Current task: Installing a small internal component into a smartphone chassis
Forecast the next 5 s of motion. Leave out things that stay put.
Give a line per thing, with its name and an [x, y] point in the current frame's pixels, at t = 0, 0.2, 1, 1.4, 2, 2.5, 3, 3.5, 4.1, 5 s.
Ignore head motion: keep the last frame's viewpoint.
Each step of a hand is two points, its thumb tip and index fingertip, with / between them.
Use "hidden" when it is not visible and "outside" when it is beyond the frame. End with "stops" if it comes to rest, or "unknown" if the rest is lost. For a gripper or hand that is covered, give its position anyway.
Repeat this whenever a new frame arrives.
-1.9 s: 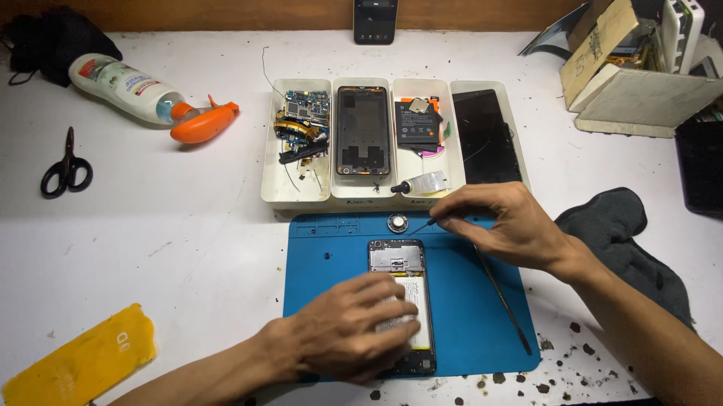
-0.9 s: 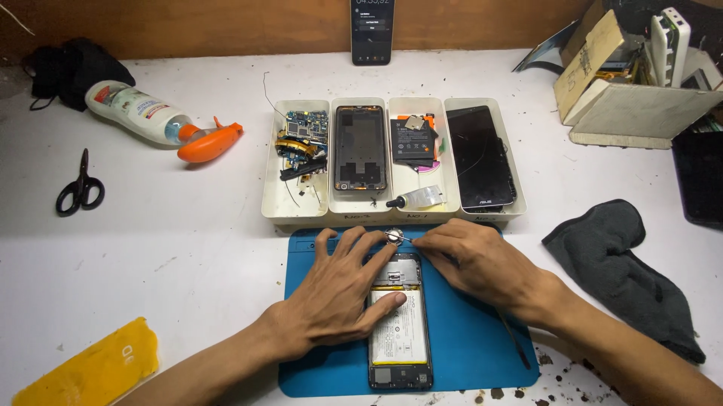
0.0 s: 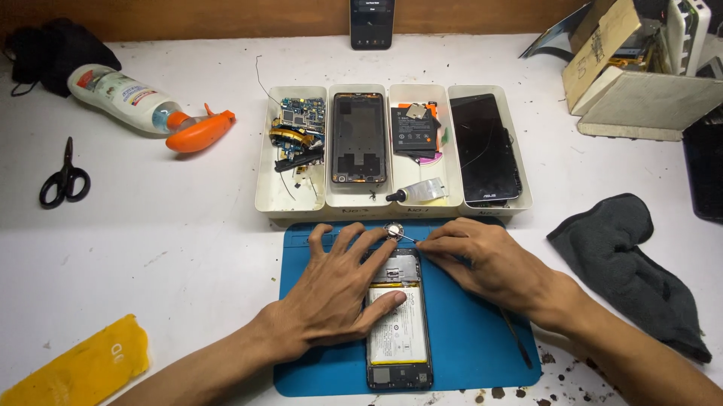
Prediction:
small black precision screwdriver: [419, 241] [417, 238] [416, 239] [422, 240] [445, 234] [442, 252] [429, 234] [406, 234] [406, 233] [413, 224]
left hand: [403, 298]/[394, 242] [403, 298]/[395, 241] [402, 299]/[394, 242] [402, 299]/[395, 241] [402, 299]/[395, 242] [393, 292]/[389, 256] [391, 367]/[392, 331] [390, 361]/[392, 330] stops
right hand: [427, 259]/[414, 247] [425, 253]/[414, 240] [424, 253]/[413, 241] [431, 250]/[421, 240] [450, 236]/[441, 232] [425, 265]/[422, 258] [432, 239]/[424, 236] [408, 222]/[403, 232] [406, 221]/[401, 234] [396, 232]/[394, 231]

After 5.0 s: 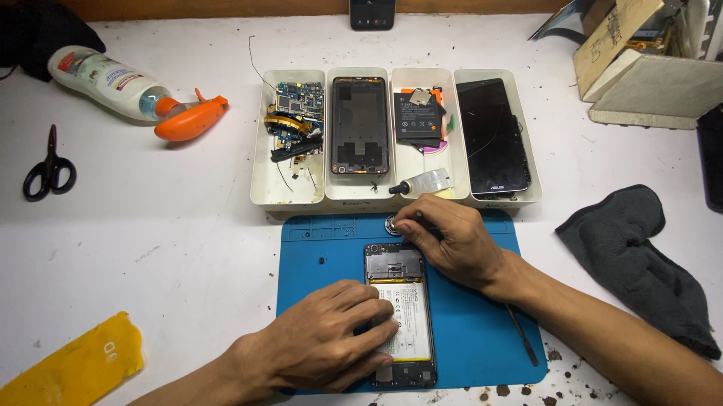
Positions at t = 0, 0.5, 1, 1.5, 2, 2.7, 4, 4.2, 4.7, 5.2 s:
small black precision screwdriver: [418, 219] [415, 218] [412, 223] [409, 226] [410, 225] [410, 226] [408, 231] [411, 227] stops
left hand: [393, 359]/[395, 329] [392, 358]/[394, 328] [392, 360]/[396, 328] [394, 359]/[393, 328] [393, 359]/[395, 328] [395, 357]/[393, 326] [387, 341]/[396, 292] stops
right hand: [400, 227]/[397, 226] [404, 219]/[399, 222] [397, 233]/[393, 209] [399, 232]/[389, 207] [402, 231]/[389, 213] [400, 235]/[388, 219] [405, 235]/[388, 217] [402, 234]/[389, 210] [407, 223]/[395, 198] [406, 232]/[402, 198]

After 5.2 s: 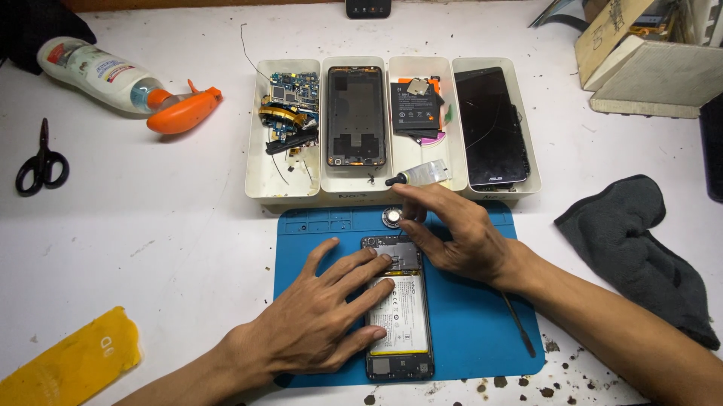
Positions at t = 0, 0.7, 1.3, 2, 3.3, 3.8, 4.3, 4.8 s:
right hand: [402, 224]/[398, 190] [408, 228]/[397, 216] [408, 226]/[399, 210] [411, 225]/[398, 214] [403, 232]/[394, 217] [409, 229]/[399, 213] [401, 232]/[393, 219] [406, 231]/[398, 213]

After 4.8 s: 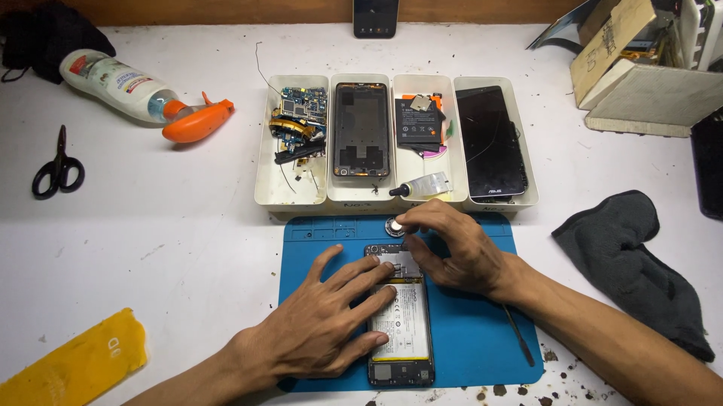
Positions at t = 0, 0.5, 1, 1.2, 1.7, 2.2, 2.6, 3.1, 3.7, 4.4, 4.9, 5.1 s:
left hand: [386, 339]/[395, 295] [377, 325]/[376, 298] [369, 321]/[343, 313] stops

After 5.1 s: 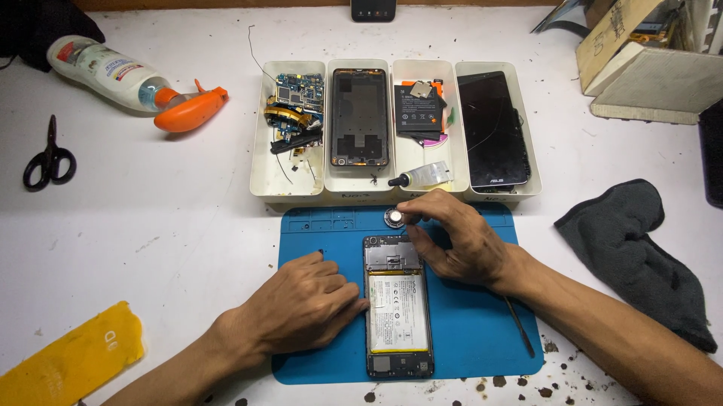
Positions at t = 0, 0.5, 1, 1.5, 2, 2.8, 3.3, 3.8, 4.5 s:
small black precision screwdriver: [409, 221] [410, 216] [408, 221] [404, 227] [408, 225] [421, 226] stops
left hand: [368, 307]/[343, 305] [368, 308]/[343, 306] [368, 308]/[343, 304] [367, 307]/[342, 305] [380, 291]/[379, 244] [394, 274]/[391, 230] stops
right hand: [411, 229]/[402, 210] [412, 225]/[411, 208] [406, 225]/[401, 212] [399, 232]/[391, 222] [405, 232]/[397, 216] [426, 227]/[429, 234] stops

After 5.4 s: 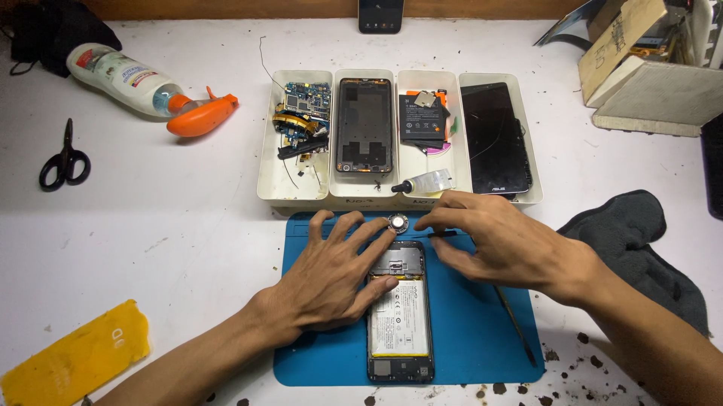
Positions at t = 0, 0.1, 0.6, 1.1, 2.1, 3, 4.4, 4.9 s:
small black precision screwdriver: [436, 235] [429, 232] [429, 216] [417, 218] [416, 218] [412, 225] stops
left hand: [395, 278]/[392, 235] [393, 277]/[392, 235] [386, 289]/[371, 267] [379, 321]/[383, 281] stops
right hand: [433, 237]/[418, 232] [426, 236]/[408, 228] [429, 223]/[420, 207] [415, 219]/[413, 206] [413, 221]/[412, 210] [409, 238]/[402, 209] [409, 234]/[405, 212] [409, 236]/[409, 213]

